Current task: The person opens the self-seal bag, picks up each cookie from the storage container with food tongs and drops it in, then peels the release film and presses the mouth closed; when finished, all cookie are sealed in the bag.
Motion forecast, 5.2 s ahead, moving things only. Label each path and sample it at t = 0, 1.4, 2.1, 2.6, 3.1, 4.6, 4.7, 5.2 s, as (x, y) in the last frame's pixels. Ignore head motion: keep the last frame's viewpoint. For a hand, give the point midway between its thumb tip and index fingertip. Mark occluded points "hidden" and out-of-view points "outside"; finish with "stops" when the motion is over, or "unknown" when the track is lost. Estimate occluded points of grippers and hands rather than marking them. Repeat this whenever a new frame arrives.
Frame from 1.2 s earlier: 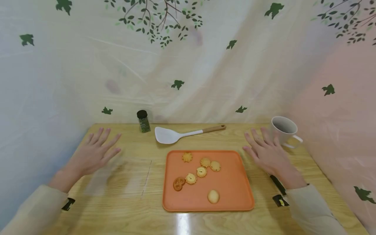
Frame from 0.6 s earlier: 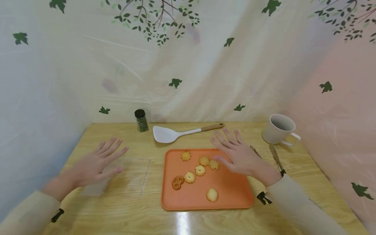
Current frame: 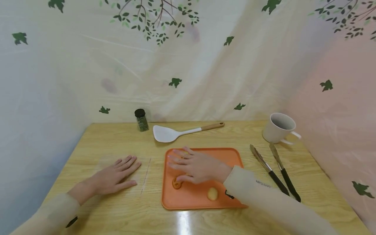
left hand: (139, 172) (142, 168) (138, 164) (132, 163) stops
right hand: (173, 172) (151, 181) unknown

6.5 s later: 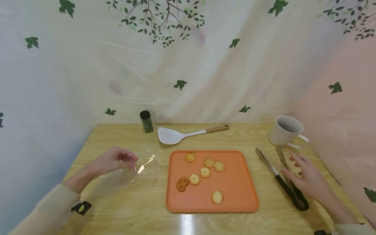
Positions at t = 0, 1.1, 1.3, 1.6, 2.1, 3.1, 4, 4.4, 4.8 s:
metal tongs with black handles: (283, 178) (283, 177) (283, 178) (283, 177) (283, 177) (270, 172) (253, 191) stops
right hand: (285, 161) (284, 175) (283, 175) (282, 176) (282, 178) (273, 173) (254, 192) stops

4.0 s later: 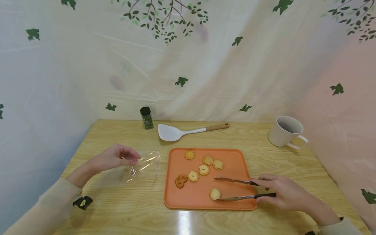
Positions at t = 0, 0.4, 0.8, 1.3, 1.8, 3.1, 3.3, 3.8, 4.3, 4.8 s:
metal tongs with black handles: (251, 189) (251, 191) (251, 191) (249, 192) (249, 191) (245, 194) (245, 192) (244, 182) (242, 178) (253, 180)
plain round cookie: (215, 194) (215, 194) (215, 194) (215, 194) (215, 192) (209, 196) (206, 186) (208, 177) (215, 175) (222, 172)
right hand: (253, 191) (253, 192) (253, 193) (251, 193) (251, 192) (247, 195) (247, 192) (246, 183) (245, 181) (256, 183)

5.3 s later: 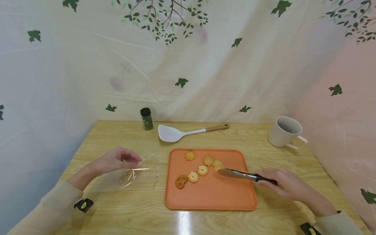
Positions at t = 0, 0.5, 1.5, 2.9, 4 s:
metal tongs with black handles: (253, 176) (219, 166) (173, 165) (159, 162) (187, 163)
plain round cookie: (221, 171) (187, 164) (147, 165) (129, 173) (129, 173)
left hand: (139, 164) (140, 162) (147, 164) (146, 164) (143, 163)
right hand: (256, 180) (222, 170) (178, 169) (165, 167) (191, 165)

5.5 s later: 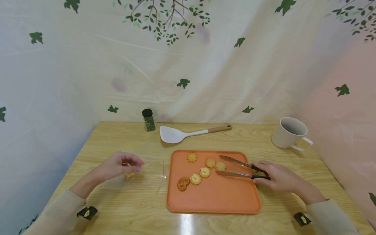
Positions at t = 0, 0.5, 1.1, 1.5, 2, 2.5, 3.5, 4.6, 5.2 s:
metal tongs with black handles: (248, 170) (248, 171) (250, 172) (250, 172) (249, 172) (253, 173) (248, 172) (182, 167) (170, 169)
scalloped golden cookie: (220, 166) (220, 166) (220, 166) (221, 168) (220, 168) (223, 169) (215, 166) (154, 173) (141, 177)
right hand: (252, 172) (252, 173) (254, 175) (254, 175) (253, 175) (256, 176) (251, 173) (190, 173) (178, 173)

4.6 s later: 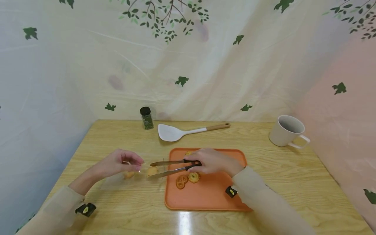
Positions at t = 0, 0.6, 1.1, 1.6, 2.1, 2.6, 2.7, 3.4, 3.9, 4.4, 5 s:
metal tongs with black handles: (181, 165) (169, 167) (168, 166) (171, 165) (182, 163) (207, 156) (215, 155) (234, 162) (237, 162) stops
scalloped golden cookie: (153, 172) (139, 176) stops
right hand: (189, 171) (177, 171) (176, 169) (177, 169) (190, 168) (210, 157) (218, 156) (237, 166) (240, 164) stops

